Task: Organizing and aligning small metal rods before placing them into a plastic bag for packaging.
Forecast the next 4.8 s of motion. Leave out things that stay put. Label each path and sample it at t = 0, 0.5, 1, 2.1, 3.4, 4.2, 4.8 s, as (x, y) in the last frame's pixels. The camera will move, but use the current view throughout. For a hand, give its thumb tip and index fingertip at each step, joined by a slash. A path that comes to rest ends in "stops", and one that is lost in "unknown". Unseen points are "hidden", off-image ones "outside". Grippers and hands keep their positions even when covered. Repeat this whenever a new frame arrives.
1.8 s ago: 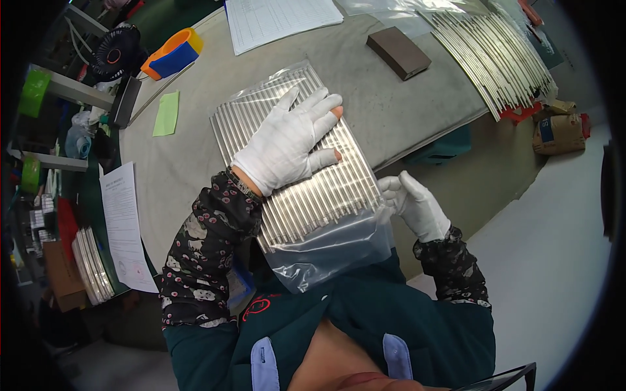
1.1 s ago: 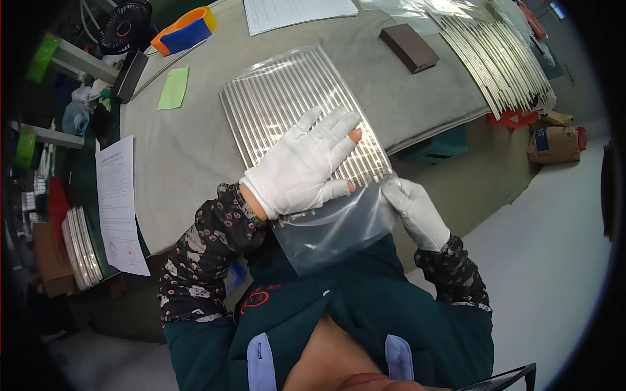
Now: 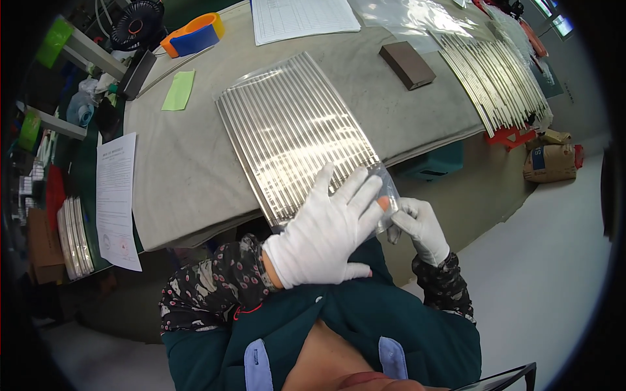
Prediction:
thin metal rod: hidden hidden hidden hidden (359, 142) (364, 175) (358, 178)
left hand: (367, 256)/(375, 204) (359, 246)/(361, 245) (354, 253)/(354, 250) (350, 231)/(347, 228) (358, 256)/(371, 250) (357, 183)/(373, 170) (366, 193)/(381, 180)
right hand: (392, 213)/(387, 223) (353, 211)/(385, 164) (351, 207)/(380, 166) (351, 211)/(381, 167) (388, 206)/(381, 203) (386, 223)/(387, 215) (375, 227)/(376, 222)

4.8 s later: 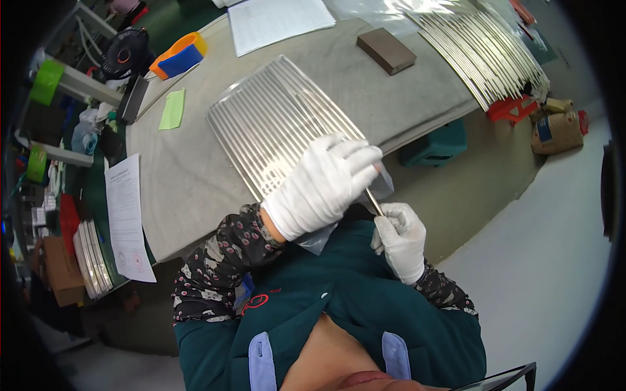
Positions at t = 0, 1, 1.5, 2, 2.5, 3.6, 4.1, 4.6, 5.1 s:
clear plastic bag of metal rods: (291, 149) (307, 143) (301, 144) (303, 146) (303, 146) (304, 150) (311, 167) (304, 146) (304, 145)
left hand: (361, 184)/(374, 170) (306, 211)/(296, 180) (298, 215)/(291, 182) (319, 248)/(311, 195) (332, 243)/(321, 237) (287, 252)/(278, 248) (270, 239)/(293, 253) (258, 258)/(269, 288) (224, 235)/(250, 252)
right hand: (376, 219)/(377, 213) (330, 203)/(336, 200) (326, 187)/(333, 189) (345, 195)/(347, 167) (348, 179)/(345, 171) (363, 160)/(371, 163) (371, 235)/(367, 233) (292, 228)/(279, 226) (319, 229)/(311, 223)

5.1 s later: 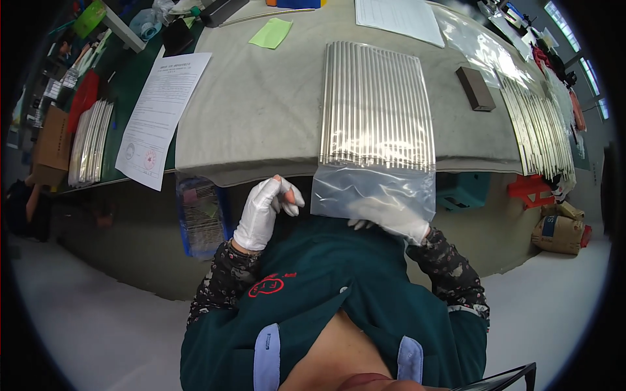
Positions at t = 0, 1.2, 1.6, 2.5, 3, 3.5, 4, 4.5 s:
clear plastic bag of metal rods: (378, 127) (376, 115) (376, 111) (379, 111) stops
left hand: (271, 173)/(287, 202) (338, 169)/(333, 176) (328, 164)/(329, 162) (333, 167)/(328, 172) (337, 170)/(328, 177) stops
right hand: (358, 209)/(348, 202) (411, 173)/(406, 179) (427, 166)/(435, 157) (427, 159)/(436, 156) (426, 158)/(437, 155) (431, 160)/(436, 157) (428, 158)/(439, 155) (424, 157)/(443, 154)

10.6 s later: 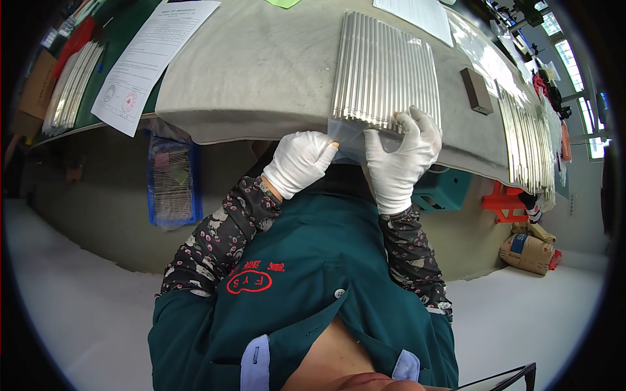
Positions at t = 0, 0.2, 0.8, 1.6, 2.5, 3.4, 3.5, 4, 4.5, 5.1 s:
clear plastic bag of metal rods: (386, 86) (387, 87) (389, 87) (391, 88) (396, 89) (392, 94) (392, 94) (388, 94) (393, 100) (393, 95)
left hand: (336, 146)/(323, 155) (337, 146)/(325, 155) (340, 145)/(326, 155) (343, 147)/(331, 157) (348, 148)/(337, 156) (339, 152)/(340, 148) (338, 152)/(339, 148) (329, 150)/(322, 157) (358, 205)/(362, 189) (363, 175)/(353, 166)
right hand: (371, 134)/(398, 118) (371, 133)/(398, 115) (367, 130)/(395, 113) (362, 130)/(386, 111) (354, 131)/(379, 109) (333, 157)/(348, 115) (333, 156)/(348, 115) (340, 160)/(357, 117) (361, 216)/(366, 210) (362, 199)/(367, 185)

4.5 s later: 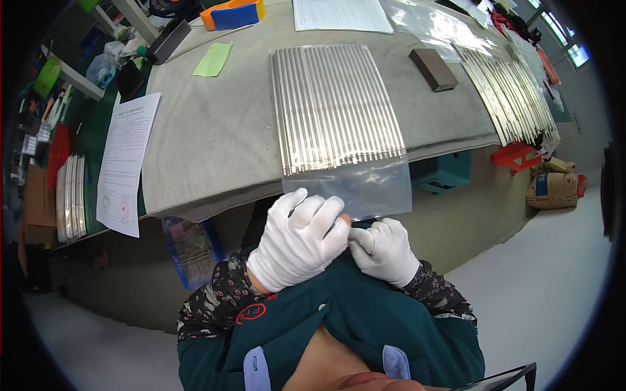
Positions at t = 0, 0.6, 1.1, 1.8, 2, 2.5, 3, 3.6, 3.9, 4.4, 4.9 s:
clear plastic bag of metal rods: (339, 127) (339, 121) (338, 122) (337, 121) (335, 122) (325, 118) (325, 118) (333, 119) (339, 125) (337, 112) (338, 132)
thin metal rod: hidden hidden hidden (322, 143) (347, 164) (304, 192) (184, 131) (152, 152) stops
printed paper sheet with red stamp: (124, 163) (124, 163) (124, 163) (124, 163) (124, 163) (124, 163) (111, 169) (116, 165) stops
left hand: (342, 239)/(336, 227) (337, 209)/(324, 206) (353, 221)/(335, 221) (329, 194)/(327, 176) (327, 196)/(323, 163) (276, 152)/(266, 127) (179, 138)/(169, 124) (320, 232)/(326, 208) (293, 198)/(303, 206) (296, 152)/(317, 175) (294, 222)/(300, 247)
right hand: (355, 242)/(355, 237) (343, 232)/(338, 224) (331, 189)/(334, 154) (334, 187)/(327, 182) (390, 231)/(382, 226) (409, 256)/(398, 255) (208, 167)/(208, 168) (393, 199)/(388, 174) (405, 160)/(402, 180) (398, 148)/(393, 162) (419, 172)/(409, 196)

